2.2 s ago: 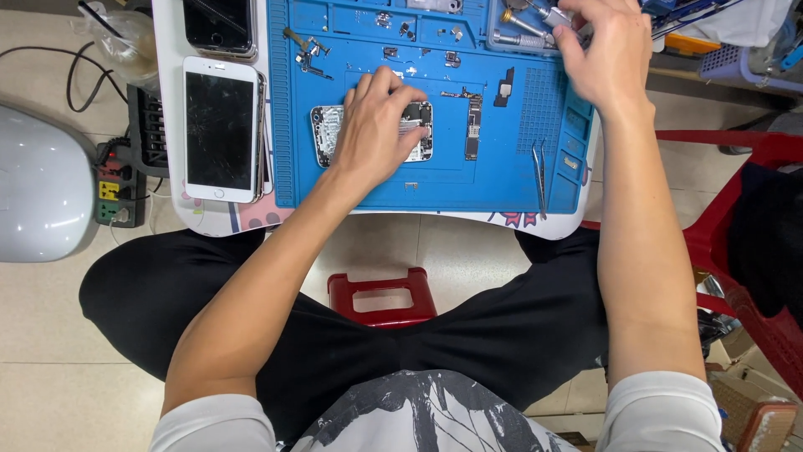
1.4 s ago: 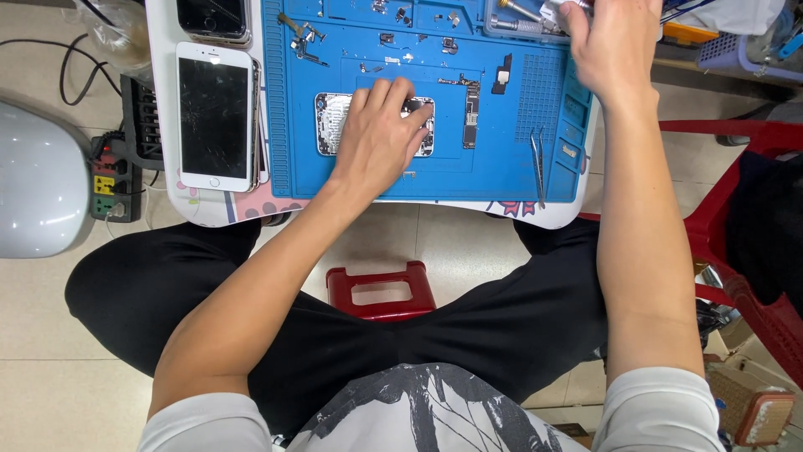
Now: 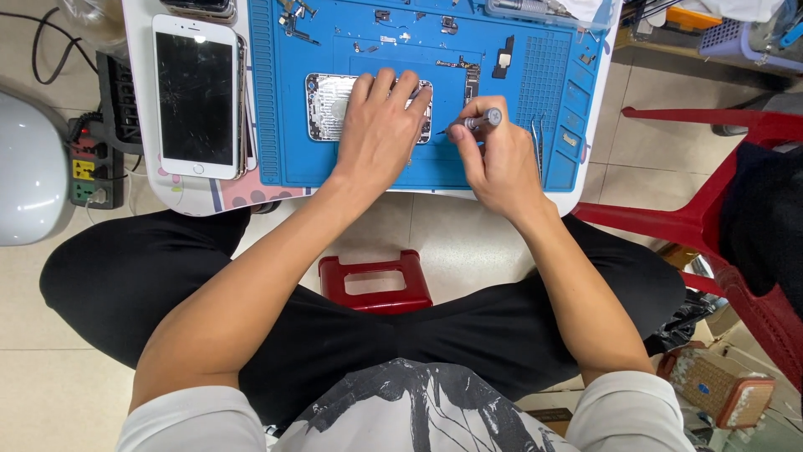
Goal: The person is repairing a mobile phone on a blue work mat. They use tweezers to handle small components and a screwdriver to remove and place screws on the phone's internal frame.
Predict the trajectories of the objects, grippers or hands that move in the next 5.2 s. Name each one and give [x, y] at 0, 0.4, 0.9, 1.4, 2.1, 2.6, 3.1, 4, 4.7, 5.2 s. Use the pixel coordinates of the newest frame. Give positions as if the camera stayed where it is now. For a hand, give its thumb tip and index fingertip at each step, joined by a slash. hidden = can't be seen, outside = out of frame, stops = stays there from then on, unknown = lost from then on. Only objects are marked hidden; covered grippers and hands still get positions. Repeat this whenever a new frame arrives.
silver precision screwdriver: [474, 123] [468, 121] [460, 120] [450, 125] [423, 115] [436, 119] [435, 123] [453, 122] [493, 94] [494, 94]
left hand: [421, 114]/[425, 84] [420, 108]/[421, 89] [418, 114]/[418, 91] [419, 116]/[418, 91] [409, 114]/[417, 88] [415, 117]/[417, 89] [410, 111]/[419, 87] [414, 116]/[409, 112] [419, 120]/[420, 120] [422, 122]/[425, 119]
right hand: [459, 127]/[466, 119] [451, 124]/[460, 118] [443, 124]/[453, 116] [433, 127]/[447, 124] [436, 102]/[441, 106] [453, 116]/[445, 110] [455, 112]/[440, 100] [438, 115]/[443, 97] [486, 85]/[496, 67] [488, 84]/[499, 67]

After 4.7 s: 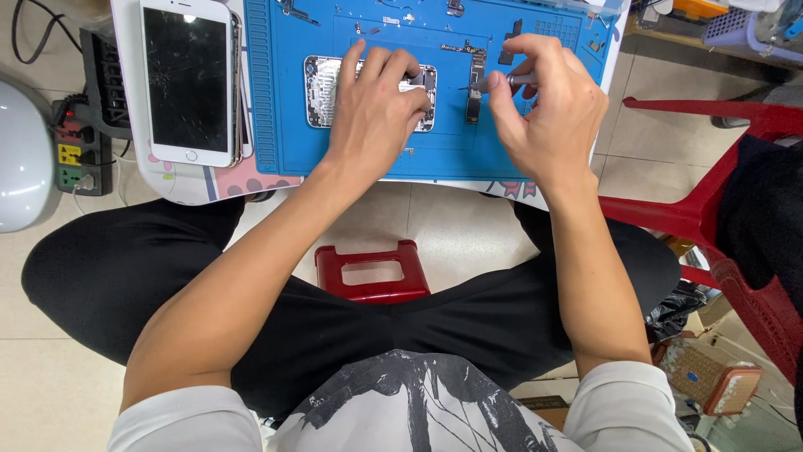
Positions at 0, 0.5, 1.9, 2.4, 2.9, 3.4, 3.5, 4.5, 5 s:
silver precision screwdriver: [504, 82] [506, 82] [479, 90] [470, 107] [466, 106] [462, 107] [457, 109] [431, 96] [430, 95]
right hand: [497, 72]/[508, 53] [500, 72]/[511, 54] [459, 97]/[465, 99] [459, 110]/[453, 104] [453, 109]/[451, 104] [450, 110]/[449, 104] [446, 112]/[447, 106] [446, 94]/[448, 90] [454, 99]/[437, 83]

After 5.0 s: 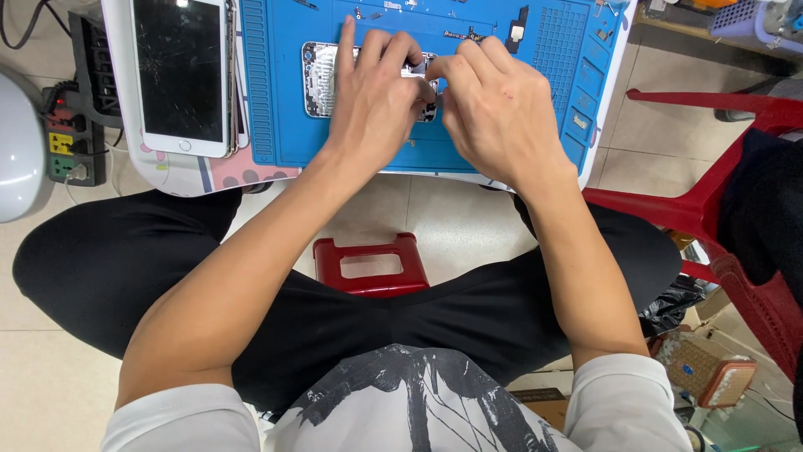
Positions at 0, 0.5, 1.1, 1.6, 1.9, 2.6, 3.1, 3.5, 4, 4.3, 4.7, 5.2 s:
silver precision screwdriver: [433, 84] [434, 82] [435, 85] [435, 81] [435, 82] [454, 100] [494, 87] [483, 78] [478, 79] stops
left hand: [421, 91]/[427, 100] [426, 95]/[429, 98] [427, 96]/[428, 100] [424, 96]/[428, 100] [423, 97]/[428, 100] [427, 97]/[430, 103] [427, 102]/[432, 98] [428, 104]/[434, 100] [427, 102]/[434, 101] [425, 101]/[433, 105] [427, 100]/[431, 101] [422, 107]/[429, 84]
right hand: [458, 88]/[441, 71] [450, 72]/[448, 72] [451, 80]/[455, 79] [457, 82]/[441, 66] [454, 74]/[443, 73] [467, 78]/[458, 74] [475, 78]/[476, 58] [459, 85]/[463, 83] [456, 87]/[456, 82] stops

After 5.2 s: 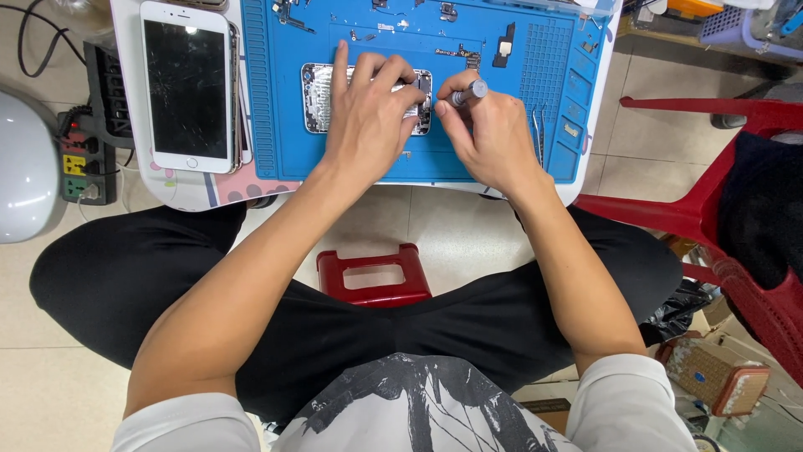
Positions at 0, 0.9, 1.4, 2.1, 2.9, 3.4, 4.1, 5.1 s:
silver precision screwdriver: [463, 95] [467, 83] [467, 84] [473, 71] [473, 72] [461, 81] [458, 89] [520, 50]
left hand: [416, 120]/[421, 99] [417, 118]/[423, 99] [419, 113]/[425, 106] [420, 122]/[405, 73] [420, 124]/[410, 79] [419, 122]/[409, 89] [417, 117]/[412, 80] [419, 116]/[412, 70]
right hand: [442, 103]/[446, 99] [427, 139]/[452, 97] [429, 140]/[453, 102] [430, 143]/[455, 92] [429, 141]/[454, 93] [430, 139]/[440, 99] [429, 130]/[443, 110] [467, 77]/[492, 75]

